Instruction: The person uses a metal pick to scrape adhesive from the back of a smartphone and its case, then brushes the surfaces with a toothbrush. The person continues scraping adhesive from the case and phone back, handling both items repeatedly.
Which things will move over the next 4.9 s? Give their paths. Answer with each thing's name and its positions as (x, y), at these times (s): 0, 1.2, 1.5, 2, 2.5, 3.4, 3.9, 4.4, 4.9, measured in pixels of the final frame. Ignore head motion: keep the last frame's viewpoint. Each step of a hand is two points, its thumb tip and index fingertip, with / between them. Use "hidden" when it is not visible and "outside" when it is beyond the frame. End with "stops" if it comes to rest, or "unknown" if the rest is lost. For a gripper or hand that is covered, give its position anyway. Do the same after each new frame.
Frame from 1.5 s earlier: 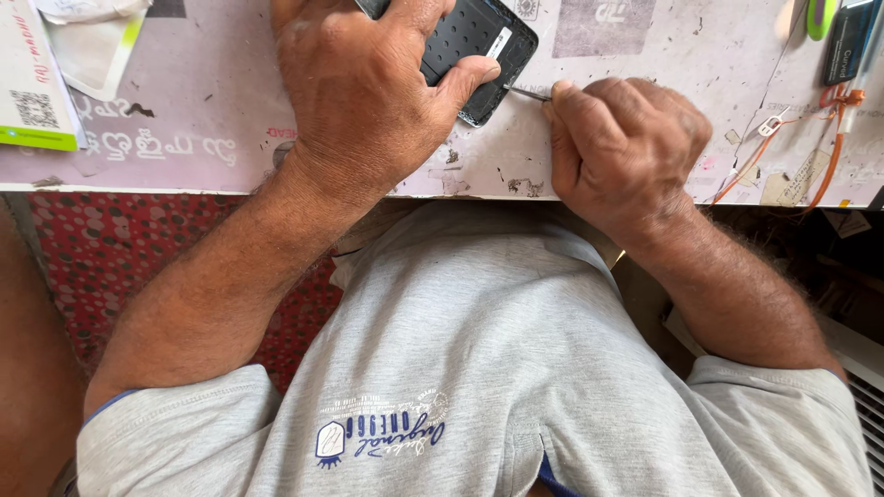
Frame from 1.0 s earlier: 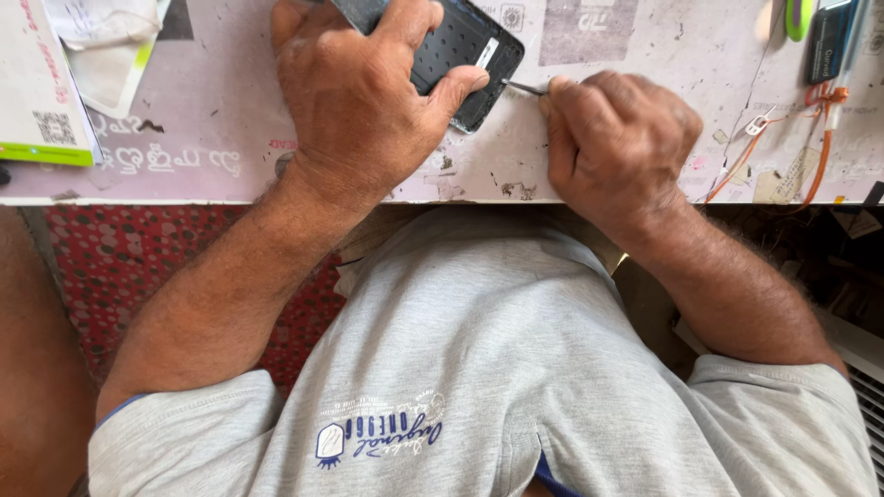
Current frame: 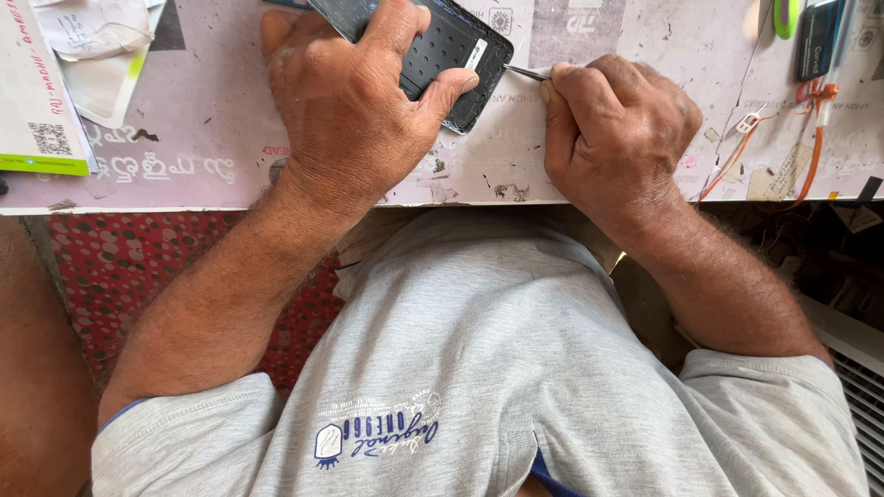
metal tweezers (pick): (533, 75) (534, 66) (537, 64) (531, 66) (527, 61) (485, 80) (585, 205) (522, 86) (520, 102)
right hand: (560, 82)/(570, 97) (562, 69)/(569, 85) (562, 69)/(567, 81) (548, 62)/(561, 78) (556, 67)/(566, 85) (523, 72)/(534, 71) (539, 160)/(555, 167) (532, 86)/(508, 64) (534, 111)/(513, 83)

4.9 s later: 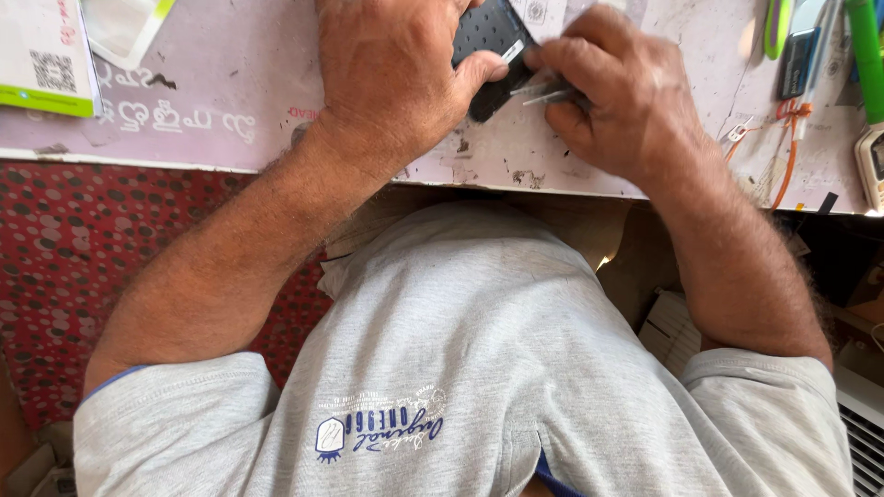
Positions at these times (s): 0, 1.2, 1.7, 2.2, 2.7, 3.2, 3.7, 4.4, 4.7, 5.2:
black phone back case: (481, 30) (477, 24) (483, 27) (489, 30) (494, 32) (498, 37) (501, 39) (498, 40) (501, 39) (495, 33)
metal tweezers (pick): (552, 91) (657, 89) (617, 169) (572, 116) (541, 102) (536, 106) (545, 106) (562, 85) (545, 109) (555, 87)
left hand: (499, 66)/(471, 9) (497, 53)/(445, 24) unknown
right hand: (564, 102)/(550, 71) (604, 85)/(599, 103) (635, 51)/(640, 81) (568, 148)/(569, 125) (559, 110)/(562, 93) (565, 106)/(564, 105) (564, 105)/(566, 102) (583, 99)/(574, 98) (578, 98)/(573, 101) (577, 92)/(575, 105)

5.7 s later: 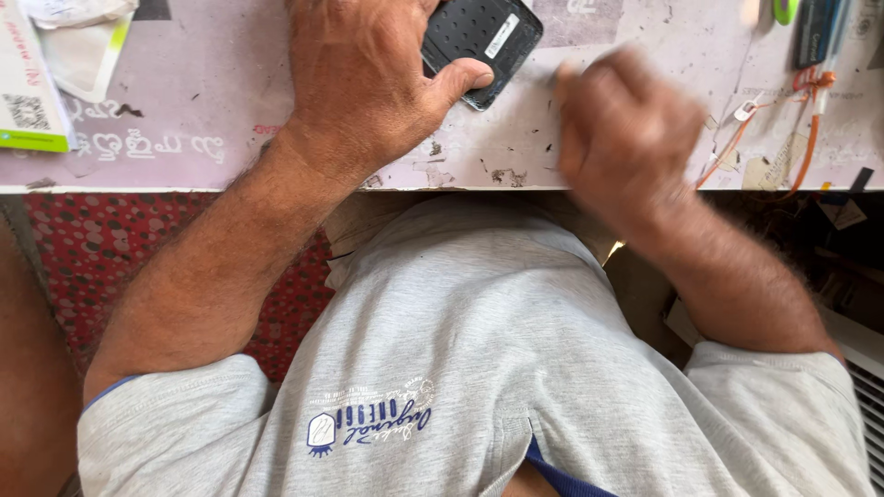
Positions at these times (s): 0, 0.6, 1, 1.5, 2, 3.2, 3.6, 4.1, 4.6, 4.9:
metal tweezers (pick): (544, 76) (556, 59) (549, 52) (517, 100) (519, 105) (525, 101) (518, 106) (519, 100) (526, 97) (534, 88)
left hand: (483, 79)/(436, 19) (484, 81)/(443, 16) (483, 79)/(435, 20) (480, 72)/(422, 21) (487, 72)/(424, 29) (483, 71)/(421, 31) (486, 74)/(425, 38) stops
right hand: (568, 84)/(557, 93) (570, 83)/(562, 91) (557, 73)/(558, 76) (539, 108)/(544, 106) (532, 112)/(537, 111) (545, 112)/(546, 113) (537, 109)/(544, 114) (538, 106)/(544, 114) (547, 103)/(548, 112) (549, 106)/(550, 110)

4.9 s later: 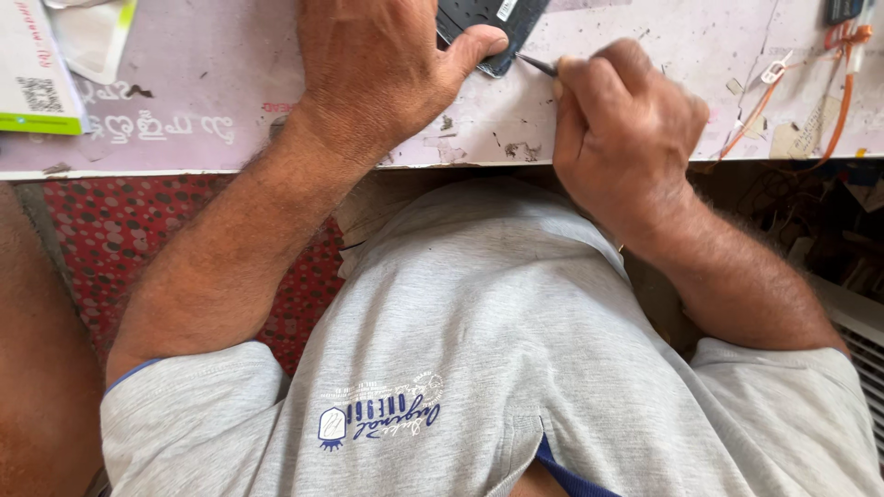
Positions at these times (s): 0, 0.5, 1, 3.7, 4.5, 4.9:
black phone back case: (483, 14) (489, 10) (483, 14) (478, 46) (450, 99) (454, 115)
metal tweezers (pick): (544, 66) (525, 89) (556, 67) hidden (562, 51) (570, 58)
left hand: (498, 50)/(432, 11) (499, 46)/(435, 5) outside/(429, 2) (457, 27)/(458, 5) (510, 45)/(482, 15) (520, 55)/(492, 26)
right hand: (560, 85)/(561, 90) (555, 94)/(558, 98) (550, 93)/(557, 80) outside (583, 67)/(587, 48) (583, 73)/(593, 67)

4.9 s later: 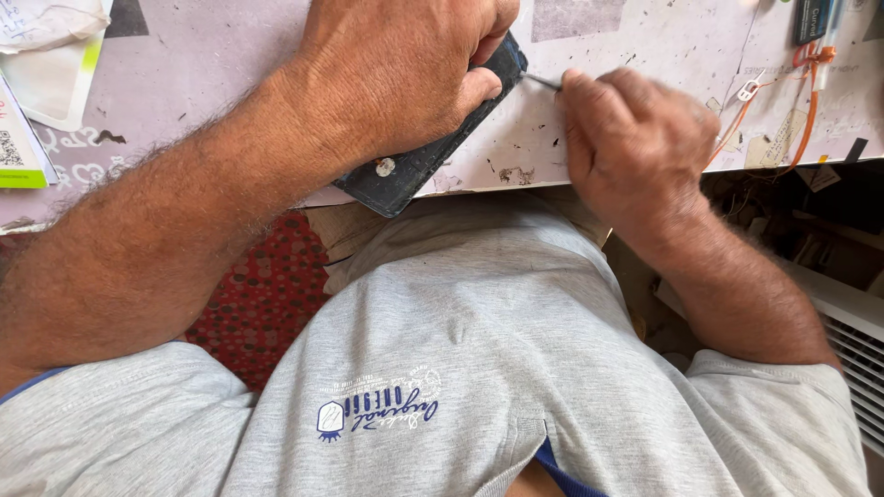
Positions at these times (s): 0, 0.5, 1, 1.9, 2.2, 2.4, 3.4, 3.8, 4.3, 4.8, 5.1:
black phone back case: (439, 138) (436, 138) (432, 134) (435, 127) (435, 124) (435, 112) (431, 143) (425, 135) (430, 134) stops
metal tweezers (pick): (548, 83) (548, 86) (605, 75) (537, 76) (535, 83) (536, 68) (535, 95) (523, 87) stops
left hand: (501, 81)/(474, 54) (496, 84)/(472, 58) (495, 77)/(475, 55) (499, 59)/(473, 42) (494, 54)/(471, 43) (493, 36)/(485, 10) (471, 115)/(487, 71) (472, 98)/(486, 45) (477, 97)/(494, 44) (480, 92)/(494, 38) (481, 86)/(495, 35)
right hand: (561, 97)/(570, 91) (562, 89)/(571, 90) (602, 83)/(612, 75) (560, 91)/(564, 84) (550, 87)/(559, 77) (553, 70)/(562, 82) (558, 113)/(554, 101) (544, 97)/(543, 87) (547, 98)/(548, 86) (550, 101)/(550, 93) (546, 100)/(545, 93)

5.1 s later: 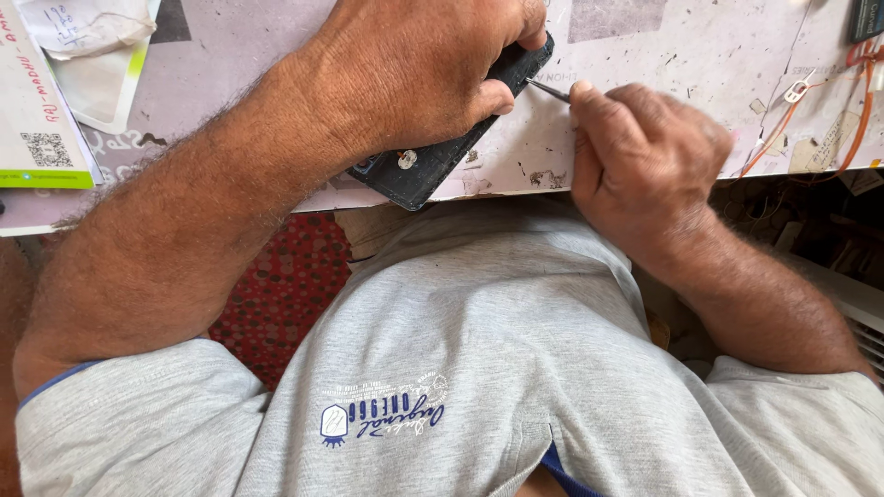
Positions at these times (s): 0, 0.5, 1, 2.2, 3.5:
metal tweezers (pick): (554, 92) (547, 105) (539, 103) (569, 72) (564, 77)
right hand: (581, 109)/(579, 100) (582, 102)/(577, 94) (574, 100)/(575, 105) (586, 95)/(588, 95) (586, 92)/(586, 100)

